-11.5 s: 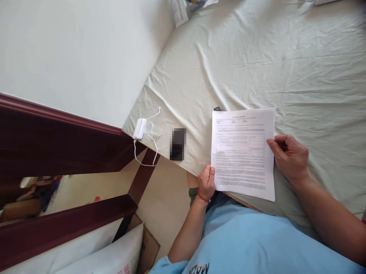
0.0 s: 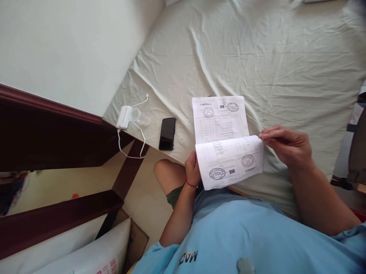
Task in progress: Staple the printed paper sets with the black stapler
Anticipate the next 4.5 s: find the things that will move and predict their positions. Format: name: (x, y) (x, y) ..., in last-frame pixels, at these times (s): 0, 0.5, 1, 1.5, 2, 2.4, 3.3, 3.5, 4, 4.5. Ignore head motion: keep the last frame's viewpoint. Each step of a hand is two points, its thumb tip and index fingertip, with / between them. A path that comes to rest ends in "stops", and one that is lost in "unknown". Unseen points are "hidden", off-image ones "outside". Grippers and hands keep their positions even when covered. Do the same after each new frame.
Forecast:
stack of printed white papers: (224, 145) (223, 146) (229, 144) (238, 152) (239, 144) (229, 142) (229, 154) (231, 155) (230, 160) (240, 151)
right hand: (263, 141)/(263, 137) (252, 150)/(245, 137) (250, 130)/(251, 135) (262, 138)/(255, 149) (260, 133)/(256, 134) (254, 136)/(246, 135) (220, 114)/(221, 118) (222, 111)/(223, 118) (219, 122)/(219, 124) (226, 112)/(226, 114)

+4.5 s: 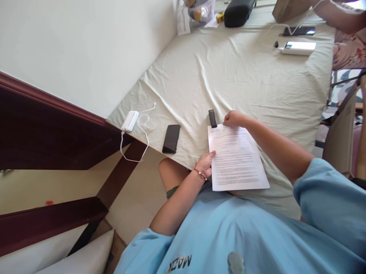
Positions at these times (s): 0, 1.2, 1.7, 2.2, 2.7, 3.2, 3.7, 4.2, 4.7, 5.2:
stack of printed white papers: (235, 158) (247, 168) (244, 150) (228, 141) (228, 140) (227, 140) stops
left hand: (219, 149)/(220, 149) (229, 157)/(232, 162) (222, 145)/(225, 147) (206, 152)/(204, 161) (206, 153)/(205, 159) (206, 152)/(204, 161) (204, 152)/(203, 159) (203, 152)/(203, 159) (205, 152)/(203, 158) (202, 151)/(203, 156)
right hand: (224, 124)/(224, 126) (252, 126)/(248, 122) (271, 139)/(259, 143) (241, 135)/(238, 137) (246, 133)/(246, 136) (244, 134)/(246, 136) (242, 135)/(245, 135) (241, 136)/(244, 138) stops

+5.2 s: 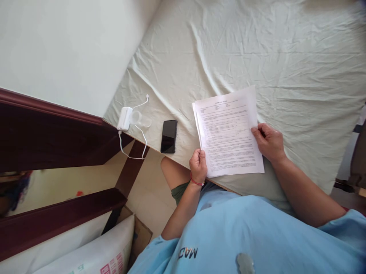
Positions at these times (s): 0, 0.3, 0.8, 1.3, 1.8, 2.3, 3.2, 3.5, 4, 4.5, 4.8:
stack of printed white papers: (230, 133) (233, 131) (234, 130) (234, 131) (236, 129) (237, 128) (235, 131) (236, 130) (244, 125) (239, 127) (239, 128)
left hand: (202, 150)/(205, 155) (200, 150)/(204, 153) (204, 150)/(204, 151) (199, 149)/(194, 147) (200, 149)/(202, 147) (204, 151)/(206, 150) (204, 150)/(206, 153) (206, 151)/(204, 155) (203, 150)/(200, 148) (203, 150)/(199, 147) (202, 149)/(202, 148)
right hand: (252, 128)/(253, 133) (260, 125)/(258, 126) (258, 125)/(260, 126) (252, 128)/(255, 130) (256, 127)/(257, 121) (257, 127)/(259, 119) (255, 127)/(255, 124) (255, 126)/(255, 125) (269, 121)/(272, 117) (261, 124)/(261, 121) (259, 126)/(259, 123)

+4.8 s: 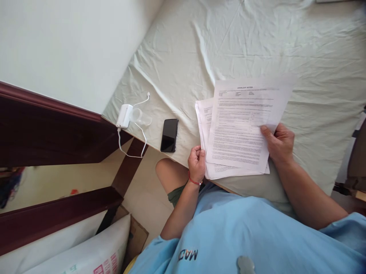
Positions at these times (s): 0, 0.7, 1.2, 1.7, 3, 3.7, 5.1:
stack of printed white papers: (240, 129) (239, 130) (236, 136) (235, 135) (239, 146) (241, 156) (240, 164)
left hand: (203, 149)/(203, 148) (204, 150)/(203, 149) (205, 150)/(205, 149) (209, 150)/(208, 151) (213, 143)/(216, 147) (219, 139)/(223, 140) (215, 142)/(216, 151)
right hand: (261, 127)/(261, 125) (266, 124)/(263, 122) (255, 131)/(253, 133) (254, 131)/(254, 135) (254, 138)/(249, 139) (237, 108)/(229, 97) (224, 119)/(215, 115)

